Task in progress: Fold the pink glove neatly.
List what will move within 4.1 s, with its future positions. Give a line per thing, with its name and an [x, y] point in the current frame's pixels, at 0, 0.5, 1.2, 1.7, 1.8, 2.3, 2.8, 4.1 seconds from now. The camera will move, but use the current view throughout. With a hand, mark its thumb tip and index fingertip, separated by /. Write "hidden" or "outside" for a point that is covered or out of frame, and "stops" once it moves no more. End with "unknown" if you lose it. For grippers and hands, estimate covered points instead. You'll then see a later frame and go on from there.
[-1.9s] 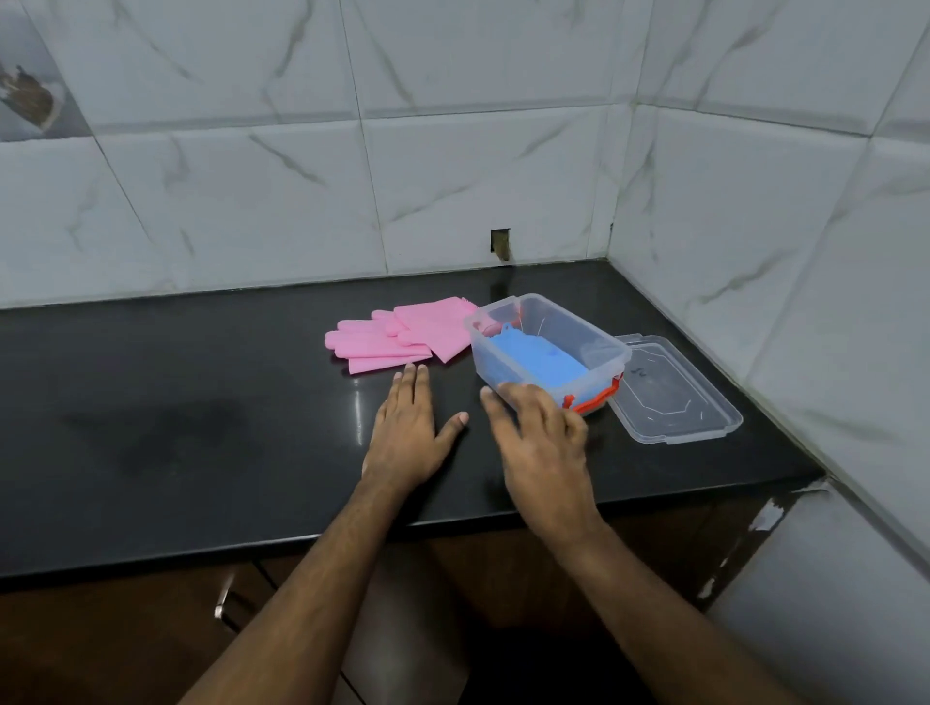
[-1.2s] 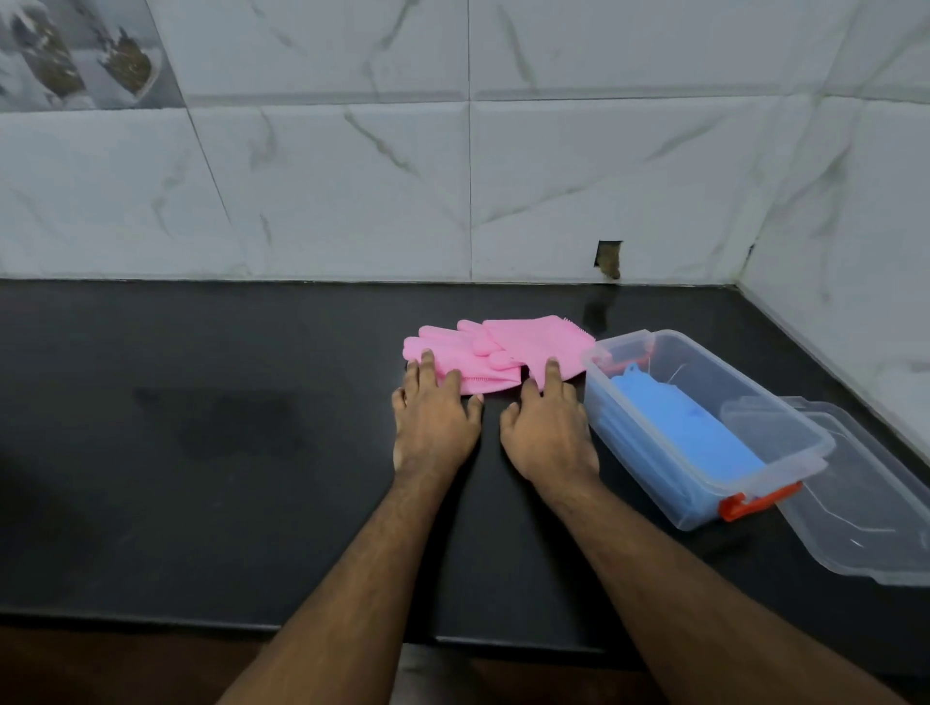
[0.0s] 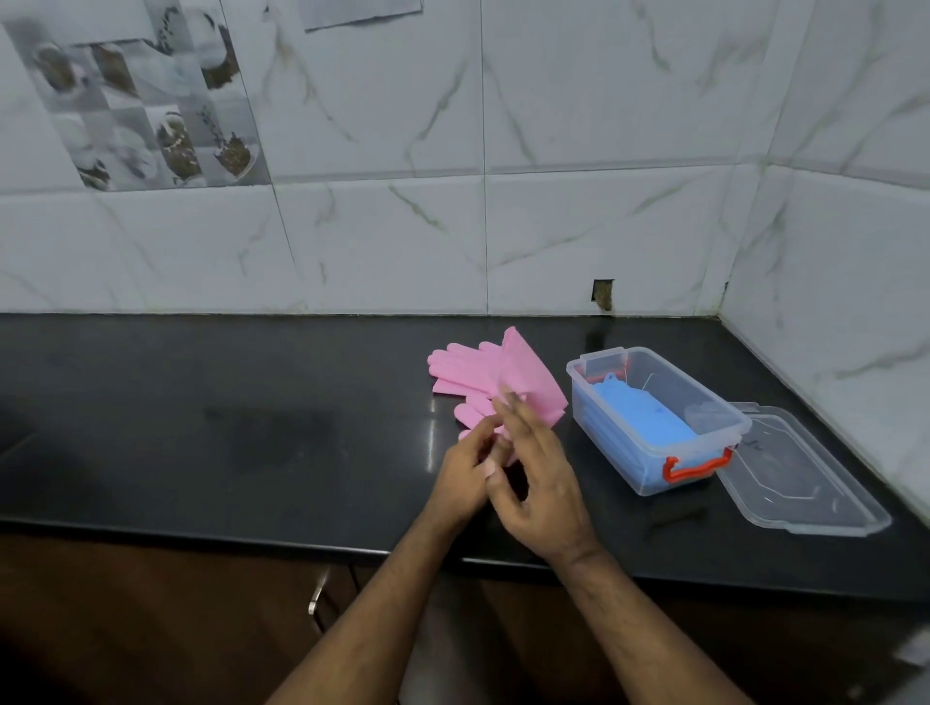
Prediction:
pink rubber glove: [520, 390] [477, 477] [488, 486] [505, 466] [504, 470] [501, 508] [505, 518] [503, 549]
left hand: [510, 432]/[525, 427] [481, 425]/[517, 444] [473, 446]/[474, 442] [479, 463]/[457, 429] [487, 486]/[467, 427] [472, 464]/[464, 444] [482, 486]/[469, 454] [471, 396]/[459, 391]
right hand: [491, 461]/[497, 397] [495, 455]/[489, 518] [496, 447]/[507, 424] [503, 436]/[533, 389] [504, 443]/[520, 398] [529, 420]/[512, 414] [519, 451]/[514, 427] [484, 387]/[503, 370]

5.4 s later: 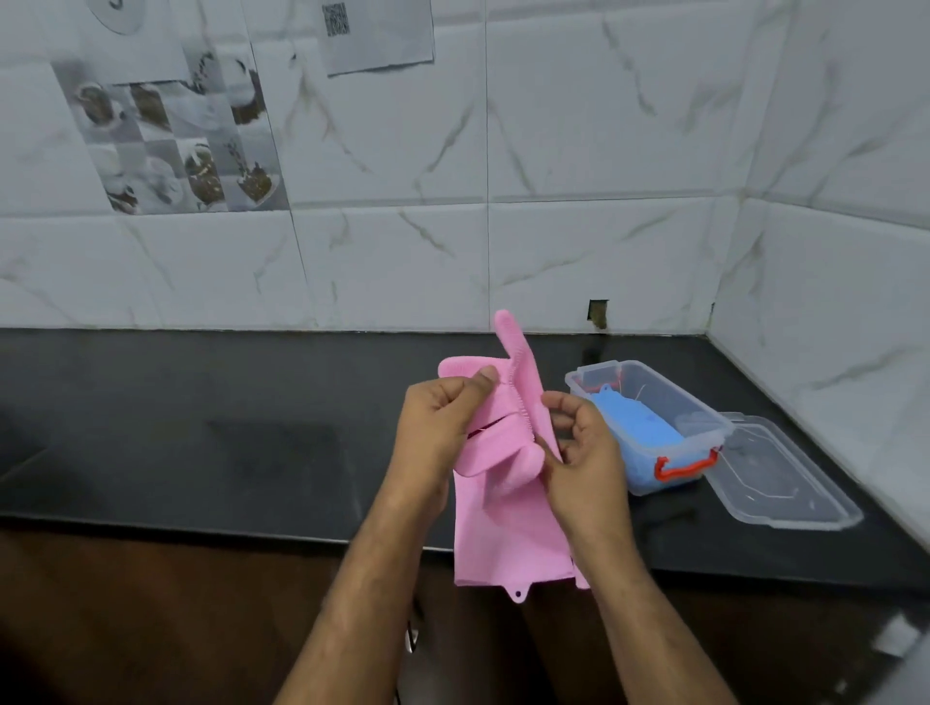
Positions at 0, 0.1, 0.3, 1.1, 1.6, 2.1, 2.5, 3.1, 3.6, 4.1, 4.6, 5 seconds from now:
pink rubber glove: [501, 560] [501, 560] [456, 414] [584, 469] [555, 560] [469, 580] [501, 517] [498, 522] [498, 525] [504, 531] stops
pink rubber glove: [504, 436] [511, 457] [519, 519] [523, 557] [504, 517] [509, 458] [506, 493] [507, 495] [506, 497] [500, 495] [505, 494] [509, 497]
left hand: [495, 370]/[472, 430] [496, 373]/[489, 426] [445, 381]/[503, 409] [474, 421]/[544, 420] unknown
right hand: [526, 439]/[539, 399] [525, 446]/[543, 407] [547, 454]/[549, 418] [523, 435]/[497, 424] [564, 447]/[562, 445] [536, 427]/[547, 399] [524, 456]/[528, 445] [534, 461]/[539, 440] [533, 460]/[541, 445] [533, 435]/[543, 434] [532, 444]/[540, 422] [535, 438]/[541, 419]

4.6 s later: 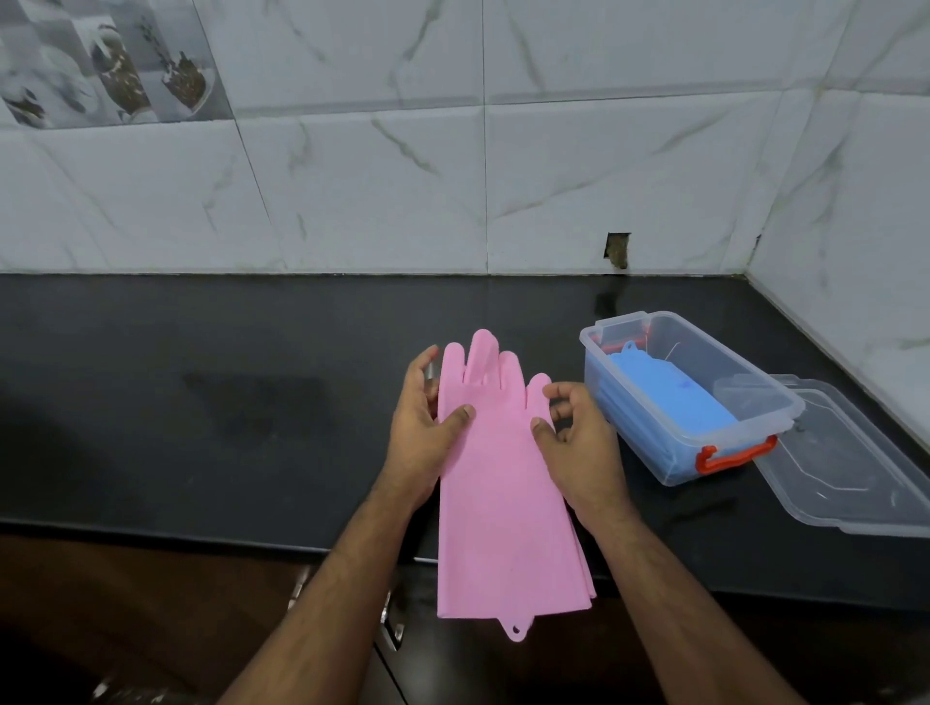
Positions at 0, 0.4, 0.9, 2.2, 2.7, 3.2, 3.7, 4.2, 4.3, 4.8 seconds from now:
left hand: [471, 410]/[437, 354] [451, 399]/[436, 370] [447, 401]/[444, 373] [447, 401]/[432, 375] [445, 397]/[423, 369] [446, 399]/[428, 370] [449, 399]/[425, 369] [460, 409]/[445, 369] [460, 404]/[443, 366] [457, 393]/[438, 370]
right hand: [537, 418]/[547, 391] [541, 411]/[549, 388] [545, 418]/[549, 396] [545, 422]/[539, 414] [545, 421]/[539, 413] [544, 422]/[538, 413] [543, 421]/[538, 407] [540, 422]/[541, 397] stops

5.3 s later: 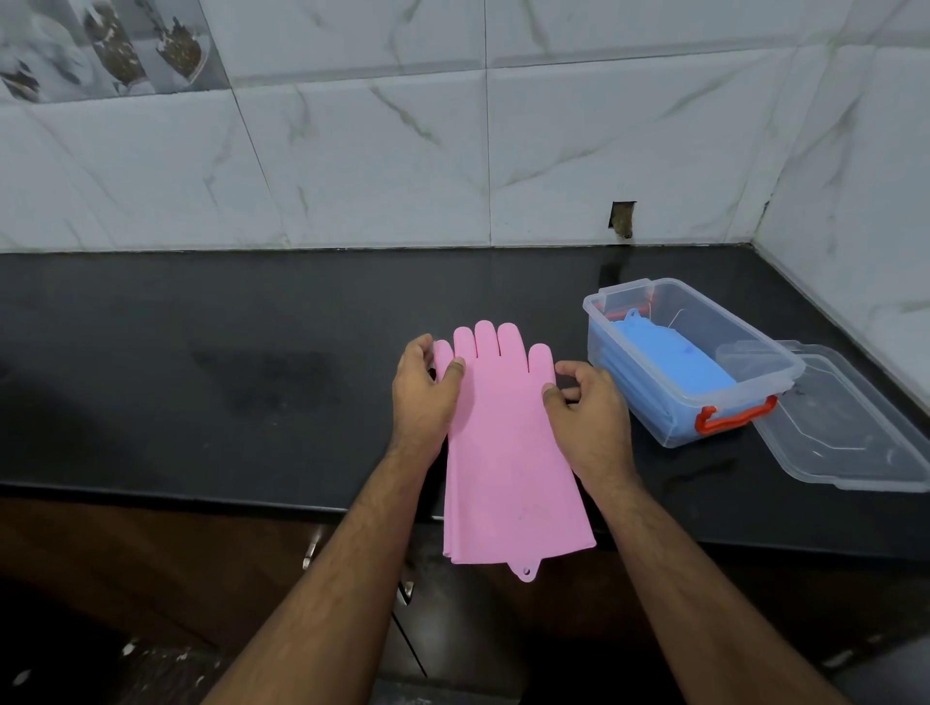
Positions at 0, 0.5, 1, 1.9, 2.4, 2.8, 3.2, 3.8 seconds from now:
left hand: [458, 362]/[435, 338] [449, 418]/[412, 388] [461, 465]/[436, 429] [461, 467]/[441, 440] [460, 467]/[455, 447] [455, 470]/[457, 418] [464, 471]/[488, 430] [471, 491]/[485, 478]
right hand: [550, 382]/[560, 365] [559, 436]/[567, 446] [555, 468]/[566, 478] [558, 472]/[572, 453] [595, 517]/[576, 499] [574, 554]/[573, 518] [580, 532]/[576, 523] [600, 517]/[583, 511]

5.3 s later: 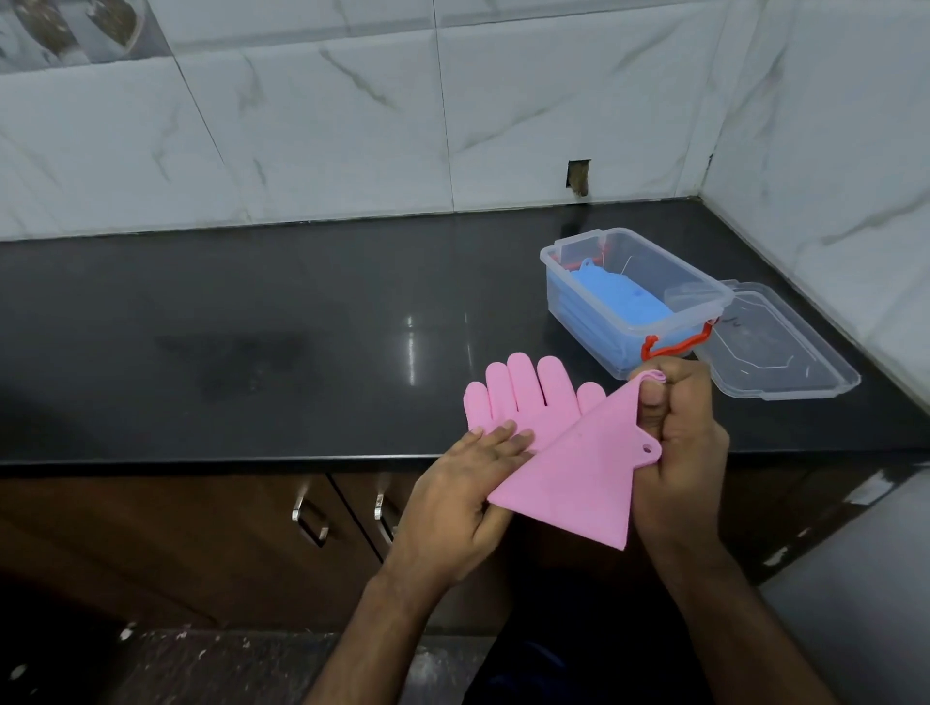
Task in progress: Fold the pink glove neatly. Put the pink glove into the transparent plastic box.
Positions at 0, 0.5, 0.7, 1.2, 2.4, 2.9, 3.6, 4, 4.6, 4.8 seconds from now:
pink rubber glove: [552, 443] [542, 425] [538, 433] [541, 427] [530, 425] [514, 430] [589, 394] [606, 323] [628, 262] [632, 270]
pink rubber glove: [570, 458] [545, 418] [541, 428] [544, 420] [530, 418] [517, 421] [595, 378] [613, 308] [635, 253] [639, 260]
left hand: [510, 477]/[534, 436] [492, 409]/[505, 448] [480, 405]/[482, 465] [475, 402]/[466, 449] [472, 385]/[466, 451] [442, 380]/[547, 426] [551, 375]/[553, 369] [561, 288]/[563, 294] [615, 219]/[591, 216] [627, 224]/[605, 228]
right hand: [638, 381]/[638, 368] [594, 349]/[593, 353] [579, 366]/[582, 364] [571, 349]/[578, 334] [573, 486]/[547, 431] [579, 450]/[544, 424] [688, 376]/[713, 281] [766, 251]/[673, 275] [712, 234]/[708, 225] [720, 246]/[715, 240]

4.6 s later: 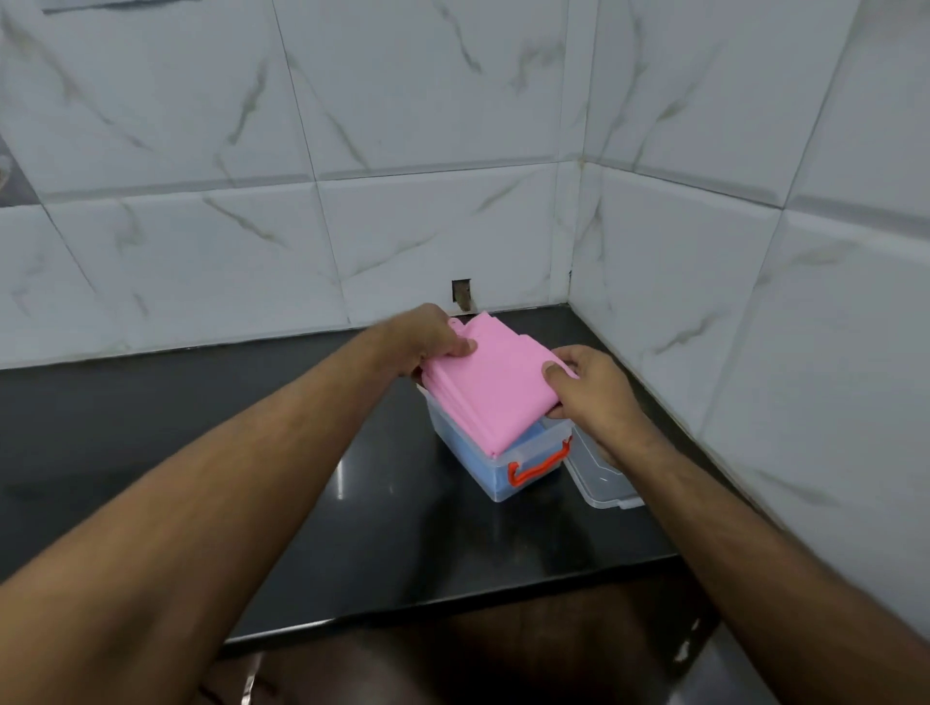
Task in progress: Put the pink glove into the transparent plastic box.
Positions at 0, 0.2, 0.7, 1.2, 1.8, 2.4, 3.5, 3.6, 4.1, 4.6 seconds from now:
pink rubber glove: [491, 388] [497, 393] [491, 418] [489, 426] [492, 444] [494, 445] [514, 453] [517, 457] [503, 443] [494, 453]
pink rubber glove: [496, 379] [502, 384] [497, 409] [493, 418] [497, 436] [498, 437] [514, 445] [517, 449] [501, 435] [494, 444]
transparent plastic box with red handles: [497, 436] [497, 436] [495, 452] [453, 493] [461, 491] [457, 492] [440, 518] [437, 524] [433, 531] [439, 526]
left hand: [474, 350]/[458, 345] [488, 353]/[472, 354] [472, 390]/[458, 403] [469, 392]/[463, 394] [470, 401]/[447, 422] [477, 411]/[446, 423] [489, 454]/[464, 460] [498, 473]/[494, 471] [500, 495]/[480, 493] [473, 470]/[474, 436]
right hand: [552, 364]/[551, 353] [562, 372]/[561, 364] [549, 374]/[543, 381] [495, 382]/[506, 365] [509, 388]/[520, 396] [525, 423]/[524, 408] [524, 429]/[513, 406] [523, 430]/[513, 411] [521, 484]/[523, 418] [526, 491]/[509, 416]

